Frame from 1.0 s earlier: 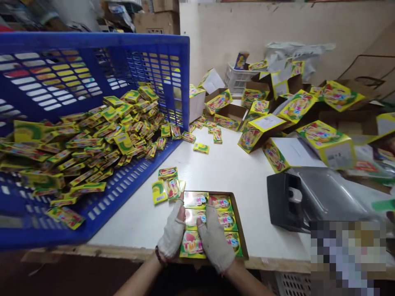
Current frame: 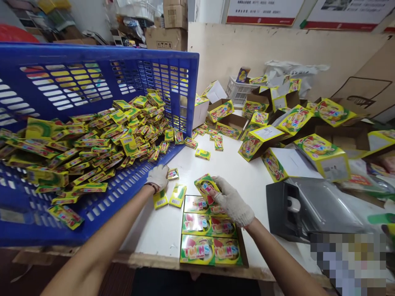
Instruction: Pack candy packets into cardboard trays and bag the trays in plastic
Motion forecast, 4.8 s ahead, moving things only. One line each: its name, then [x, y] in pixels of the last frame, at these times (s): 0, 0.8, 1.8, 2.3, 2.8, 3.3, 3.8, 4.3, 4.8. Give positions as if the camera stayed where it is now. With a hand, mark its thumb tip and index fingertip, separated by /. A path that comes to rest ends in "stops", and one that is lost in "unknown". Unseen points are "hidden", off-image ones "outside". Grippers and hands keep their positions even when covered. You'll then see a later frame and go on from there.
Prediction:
yellow-green candy packet: [208, 187] [242, 201] [227, 229] [225, 228] [225, 224] [228, 217] [226, 224] stops
yellow-green candy packet: [172, 174] [199, 203] stops
yellow-green candy packet: [178, 195] [178, 195] [178, 195] [178, 195] [179, 183] [165, 193] [170, 186] [224, 199] [221, 206]
yellow-green candy packet: [160, 198] [160, 198] [160, 198] [160, 198] [158, 190] [161, 195] [166, 190] hidden hidden
left hand: [169, 177]/[170, 171] [211, 233]/[214, 208] [210, 252]/[212, 227] [209, 250]/[212, 226] [185, 188]/[180, 180] [177, 196]/[167, 184] [160, 190]/[166, 189] [213, 225]/[212, 206] [209, 232]/[207, 213]
right hand: [210, 189]/[207, 182] [246, 203]/[242, 191] [225, 247]/[217, 237] [232, 248]/[226, 245] [226, 222]/[222, 223] [227, 209]/[227, 209] [229, 225]/[224, 221] [232, 201]/[224, 193] [226, 203]/[223, 203]

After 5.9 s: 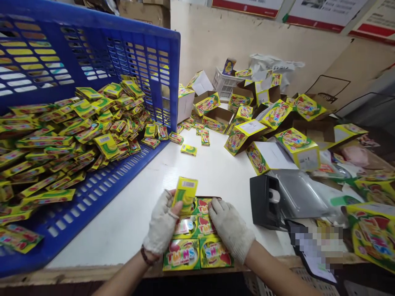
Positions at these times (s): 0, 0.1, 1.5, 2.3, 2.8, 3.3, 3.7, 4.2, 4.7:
yellow-green candy packet: [185, 196] [189, 198] [134, 149] [151, 129] stops
left hand: [182, 199]/[180, 191] [186, 202]/[183, 194] [135, 153]/[132, 152] [198, 203]/[194, 198] [203, 213]/[197, 194] [221, 270]/[221, 241] [222, 286]/[221, 244] [221, 289]/[219, 245] [209, 220]/[214, 216]
right hand: [215, 216]/[208, 208] [215, 216]/[208, 208] [209, 225]/[200, 214] [204, 201]/[201, 194] [201, 198]/[205, 198] [201, 197]/[204, 194] [203, 216]/[197, 202] [205, 214]/[196, 200] [219, 201]/[214, 189]

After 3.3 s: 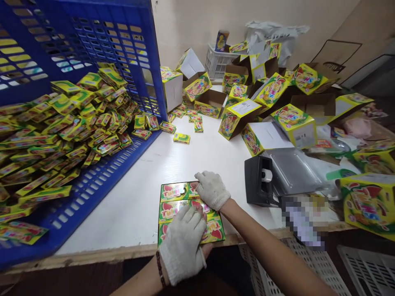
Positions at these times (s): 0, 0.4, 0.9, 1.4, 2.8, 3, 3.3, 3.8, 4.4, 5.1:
clear plastic sheet: hidden hidden hidden hidden hidden hidden [295, 163] [218, 174] [197, 161] [203, 169]
left hand: [211, 245]/[211, 221] [213, 259]/[211, 224] [212, 261]/[210, 224] [199, 204]/[205, 200] [199, 201]/[195, 185] [200, 202]/[196, 185] [201, 201]/[196, 185] [201, 164]/[179, 124] [189, 177]/[191, 161] [194, 192]/[195, 172]
right hand: [193, 183]/[197, 180] [195, 200]/[190, 188] [197, 198]/[188, 186] [211, 185]/[206, 175] [278, 167]/[277, 166] [278, 169]/[278, 168] [285, 172]/[285, 176] [259, 176]/[269, 178] [206, 174]/[207, 179] [197, 185]/[196, 190]

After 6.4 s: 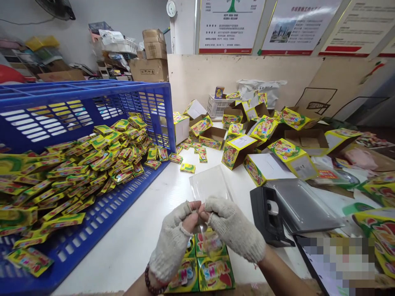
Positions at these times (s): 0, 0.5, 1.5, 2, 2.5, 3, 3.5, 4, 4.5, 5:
clear plastic sheet: [211, 201] [210, 203] [210, 203] [180, 164] [195, 247] [193, 249] [198, 251] [195, 246] stops
left hand: [200, 211]/[202, 204] [200, 212]/[203, 204] [203, 213]/[204, 205] [168, 186]/[169, 180] [171, 246]/[173, 247] [174, 212]/[175, 212] [210, 227]/[213, 224] [226, 253]/[224, 223] stops
right hand: [201, 210]/[203, 220] [202, 213]/[202, 220] [202, 212]/[204, 220] [247, 184]/[246, 187] [246, 200]/[242, 198] [215, 212]/[214, 218] [217, 215]/[213, 217] [234, 287]/[233, 275] [290, 231]/[287, 236] [292, 255]/[292, 265]

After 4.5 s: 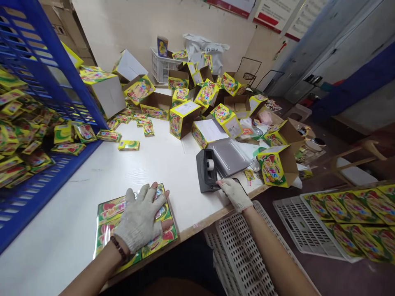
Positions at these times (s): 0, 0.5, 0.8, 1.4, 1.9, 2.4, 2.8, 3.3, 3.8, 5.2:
cardboard tray of candy packets: [136, 228] [136, 228] [136, 228] [136, 228] [137, 226] [149, 186] [147, 187] [150, 188] [149, 188] [147, 193]
clear plastic sheet: [136, 228] [136, 228] [136, 228] [136, 228] [137, 226] [149, 186] [147, 187] [150, 188] [149, 188] [147, 193]
left hand: [170, 218]/[167, 193] [171, 218]/[167, 193] [171, 219]/[168, 193] [165, 210]/[168, 194] [143, 263]/[160, 245] [154, 210]/[167, 200] [144, 222]/[153, 219] [136, 234]/[147, 227] [152, 222]/[151, 221] [143, 228]/[142, 236]
right hand: [220, 181]/[218, 185] [219, 198]/[220, 204] [212, 204]/[215, 208] [176, 208]/[177, 209] [184, 209]/[185, 210] [217, 182]/[217, 187] [219, 196]/[219, 202] [171, 216]/[175, 224] [155, 217]/[161, 227] [221, 180]/[218, 183]

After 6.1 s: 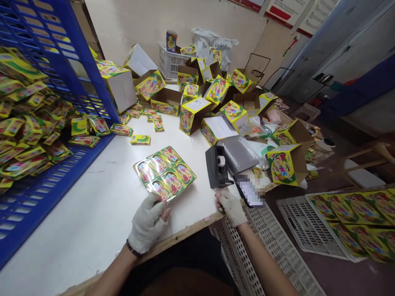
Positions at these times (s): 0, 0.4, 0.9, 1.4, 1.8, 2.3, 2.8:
left hand: [166, 205]/[166, 210] [163, 206]/[169, 206] [171, 204]/[171, 205] [166, 203]/[170, 204] [165, 203]/[170, 203] [164, 205]/[169, 201] [173, 201]/[172, 204]
right hand: [215, 193]/[217, 199] [177, 198]/[179, 207] [172, 200]/[177, 210] [174, 204]/[179, 211] [176, 200]/[180, 207] stops

